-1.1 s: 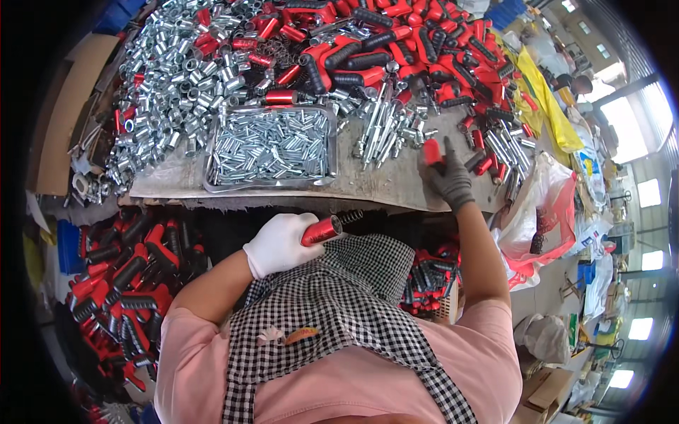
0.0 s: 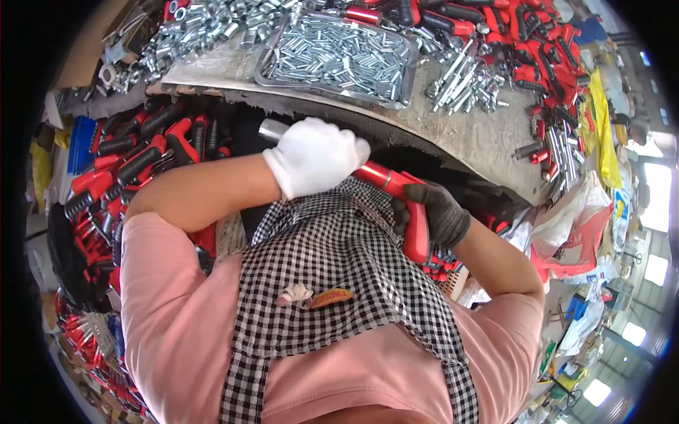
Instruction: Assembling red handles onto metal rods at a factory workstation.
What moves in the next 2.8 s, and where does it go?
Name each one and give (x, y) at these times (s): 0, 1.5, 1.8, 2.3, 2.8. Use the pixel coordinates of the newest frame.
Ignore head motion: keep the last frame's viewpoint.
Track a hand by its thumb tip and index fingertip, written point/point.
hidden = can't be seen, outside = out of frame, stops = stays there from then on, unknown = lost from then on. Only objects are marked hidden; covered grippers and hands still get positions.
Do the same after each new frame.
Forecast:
metal rod with red sleeve and spring: (324, 152) (330, 92) (279, 83) (347, 135) (336, 145)
red and black pistol-grip handle: (415, 215) (414, 174) (364, 168) (317, 183) (284, 195)
left hand: (343, 159)/(346, 149) (281, 67)/(289, 52) (255, 6)/(250, 62) (378, 172)/(352, 147) (368, 166)/(347, 153)
right hand: (401, 216)/(396, 187) (390, 167)/(398, 145) (334, 185)/(344, 129) (402, 105)/(404, 71) (426, 85)/(421, 58)

